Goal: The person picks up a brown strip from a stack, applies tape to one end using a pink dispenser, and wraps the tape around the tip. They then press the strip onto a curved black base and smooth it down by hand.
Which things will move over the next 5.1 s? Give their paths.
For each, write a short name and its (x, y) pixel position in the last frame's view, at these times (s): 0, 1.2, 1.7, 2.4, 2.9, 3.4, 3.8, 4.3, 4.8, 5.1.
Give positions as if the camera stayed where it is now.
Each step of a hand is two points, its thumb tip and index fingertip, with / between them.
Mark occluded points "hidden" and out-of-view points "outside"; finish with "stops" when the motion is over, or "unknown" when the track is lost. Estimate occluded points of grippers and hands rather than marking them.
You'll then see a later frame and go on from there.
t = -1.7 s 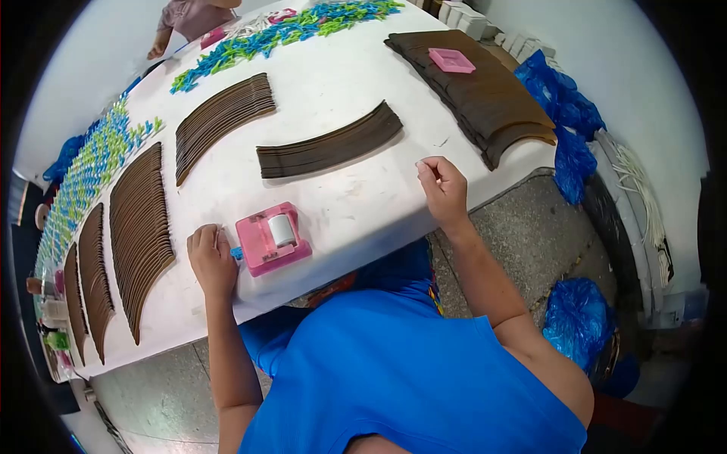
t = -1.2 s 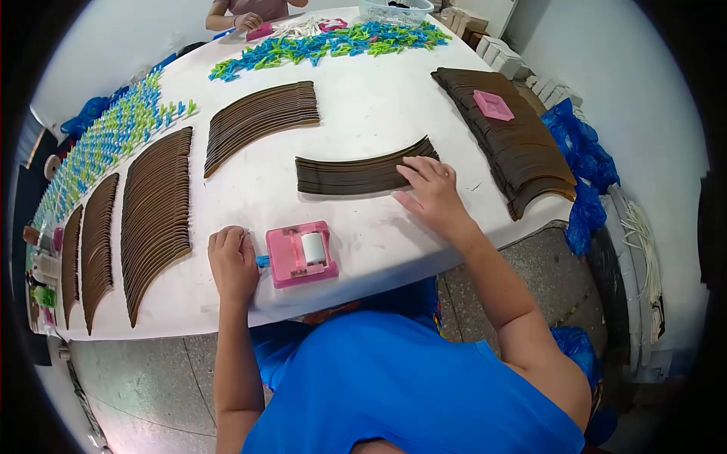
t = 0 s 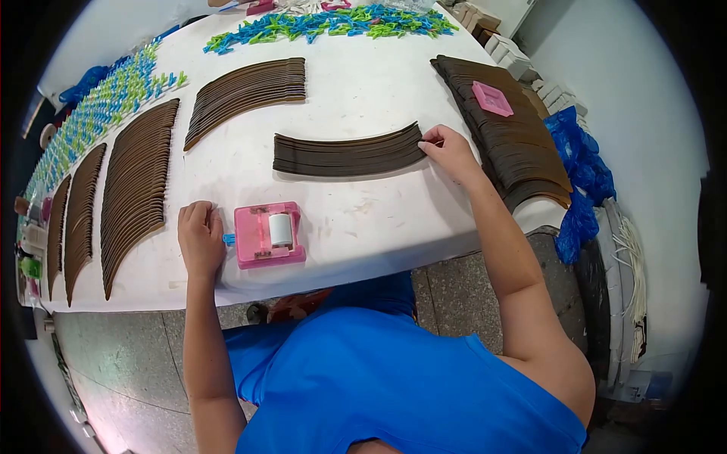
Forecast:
right hand: (422, 146)/(426, 143) (424, 137)/(428, 134) (419, 143)/(427, 132) (409, 150)/(410, 148) (409, 146)/(413, 148) (412, 146)/(419, 147) (409, 150)/(413, 151) (414, 146)/(418, 145) (585, 258)/(588, 255) (592, 257)/(594, 249)

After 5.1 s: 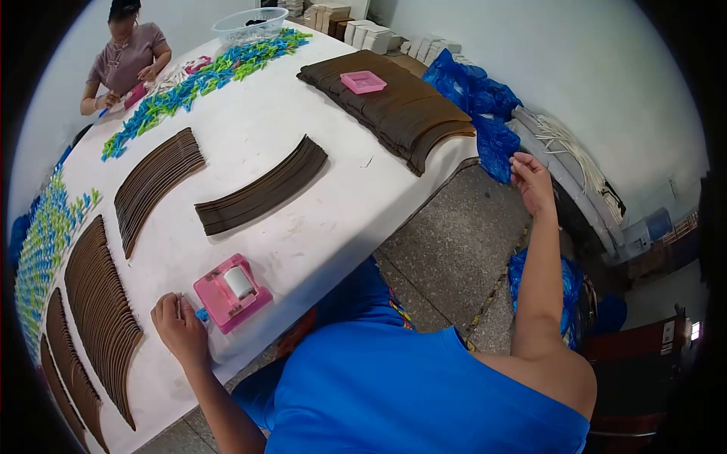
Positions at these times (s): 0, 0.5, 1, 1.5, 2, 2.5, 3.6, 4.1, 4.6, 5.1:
curved stack of dark brown strips: (268, 194) (268, 194) (257, 200) (267, 223) stops
thin brown strip: hidden hidden hidden hidden hidden hidden hidden (267, 202) (256, 196) (159, 278)
left hand: (181, 300)/(177, 298) (180, 303)/(177, 301) (178, 302)/(177, 302) (178, 301)/(177, 302) (177, 302)/(174, 300) (178, 300)/(177, 299) (179, 301)/(177, 300) (174, 299)/(173, 299) (169, 300)/(167, 298) (204, 260)/(200, 254)
right hand: (516, 160)/(514, 153) (374, 158)/(363, 123) (278, 209)/(233, 197) (288, 226)/(248, 218) (294, 225)/(257, 207) (307, 174)/(307, 166) (300, 170)/(299, 168) (304, 177)/(307, 170) (303, 170)/(305, 163) (230, 228)/(229, 220)

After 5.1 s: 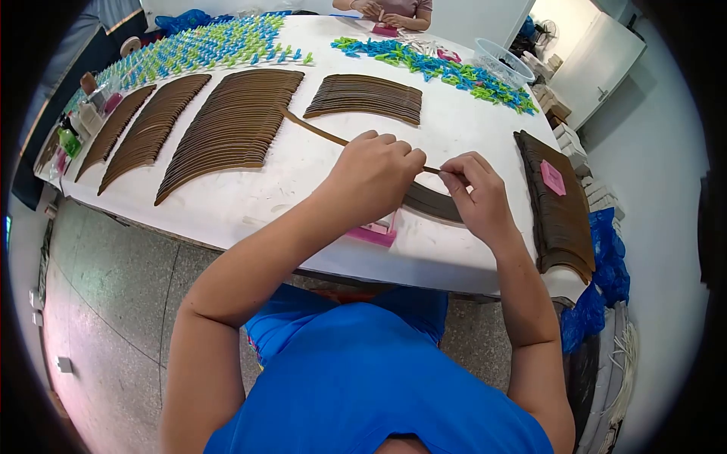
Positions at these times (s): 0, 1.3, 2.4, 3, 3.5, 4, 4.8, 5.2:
thin brown strip: (359, 148) (347, 128) (340, 193) (426, 219) (472, 196) (453, 187) (408, 121) (407, 128)
left hand: (403, 173)/(406, 167) (366, 178)/(369, 180) (362, 209)/(374, 203) (372, 212)/(386, 206) (395, 207)/(407, 204) (391, 180)/(398, 172) (318, 166)/(322, 156) (302, 160)/(308, 149)
right hand: (442, 175)/(445, 170) (388, 207)/(382, 196) (416, 219)/(406, 212) (500, 247)/(495, 243) (549, 199)/(546, 191) (532, 205)/(532, 199) (477, 195)/(479, 186) (483, 180)/(488, 160)

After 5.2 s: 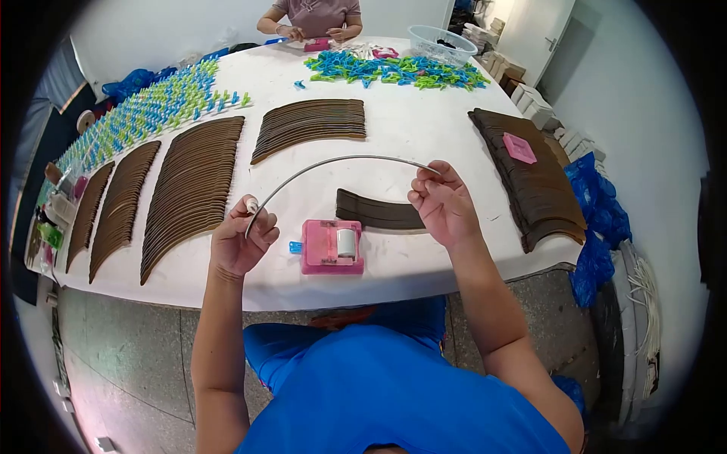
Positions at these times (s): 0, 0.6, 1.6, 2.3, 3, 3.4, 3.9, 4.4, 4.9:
thin brown strip: (336, 159) (323, 151) (307, 150) (307, 145) stops
left hand: (247, 221)/(250, 209) (270, 175)/(274, 169) (301, 178)/(295, 172) (303, 169)/(294, 160) (304, 168)/(294, 158) (295, 172)/(282, 168) (291, 172)/(277, 168) stops
right hand: (433, 186)/(433, 164) (389, 158)/(390, 154) (366, 152)/(370, 140) (354, 167)/(359, 149) (352, 164)/(361, 144) (352, 165)/(360, 144) (352, 165)/(361, 144) (354, 167)/(362, 146) (408, 195)/(413, 194)

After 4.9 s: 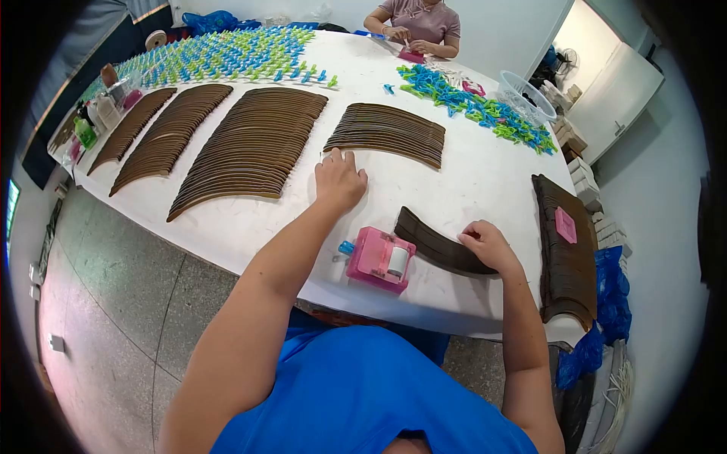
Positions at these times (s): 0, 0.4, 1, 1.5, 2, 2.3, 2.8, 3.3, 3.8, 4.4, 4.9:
thin brown strip: hidden hidden (391, 218) (364, 205) (380, 175) (385, 174) (357, 204) (358, 243) (406, 259) (466, 269) (492, 248)
left hand: (362, 172)/(347, 161) (357, 179)/(345, 169) (406, 233)/(401, 230) (393, 234)/(399, 231) (390, 230)/(392, 234) (391, 230)/(391, 235) (371, 234)/(377, 236) (375, 253)/(388, 252) (379, 258)/(393, 253) (399, 259)/(413, 258) (424, 260)/(429, 253)
right hand: (462, 236)/(466, 236) (465, 248)/(469, 248) (445, 242)/(449, 239) (425, 249)/(426, 242) (407, 255)/(407, 246) (404, 256)/(405, 248) (408, 258)/(405, 248) (424, 265)/(415, 260) (473, 285)/(467, 280) (538, 281)/(535, 275) (574, 239)/(572, 230)

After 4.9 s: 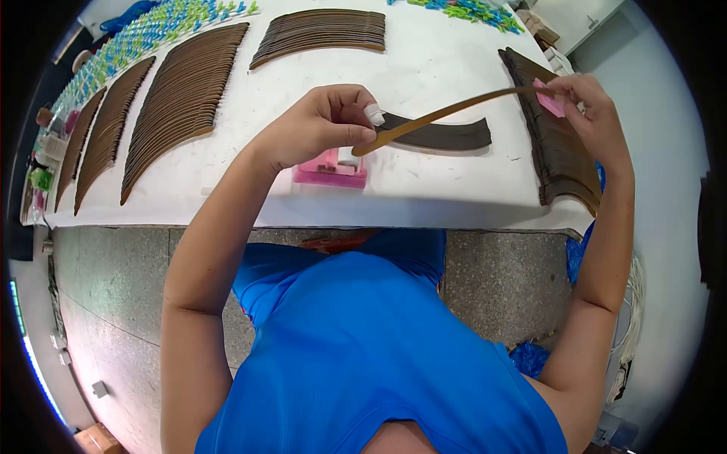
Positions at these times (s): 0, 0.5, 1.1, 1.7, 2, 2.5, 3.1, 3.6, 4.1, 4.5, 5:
thin brown strip: (457, 107) (385, 29) (345, 12) (334, 47) (323, 52) (319, 52) (326, 44) (318, 28) (313, 18) (320, 20) (318, 43)
left hand: (370, 135)/(375, 126) (306, 104)/(308, 91) (241, 103)/(247, 90) (261, 87)/(263, 79) (283, 72)/(286, 66) (295, 84)/(298, 82) (269, 67)/(269, 66) (249, 50)/(232, 44) (296, 51)/(256, 32) (249, 53)/(239, 51) (300, 74)/(295, 60)
right hand: (562, 93)/(556, 83) (460, 135)/(461, 124) (456, 96)/(457, 69) (423, 65)/(422, 62) (388, 55)/(390, 54) (380, 46)/(384, 44) (408, 44)/(408, 43) (413, 60)/(414, 54) (346, 66)/(344, 56) (407, 57)/(409, 51) (389, 50)/(393, 47)

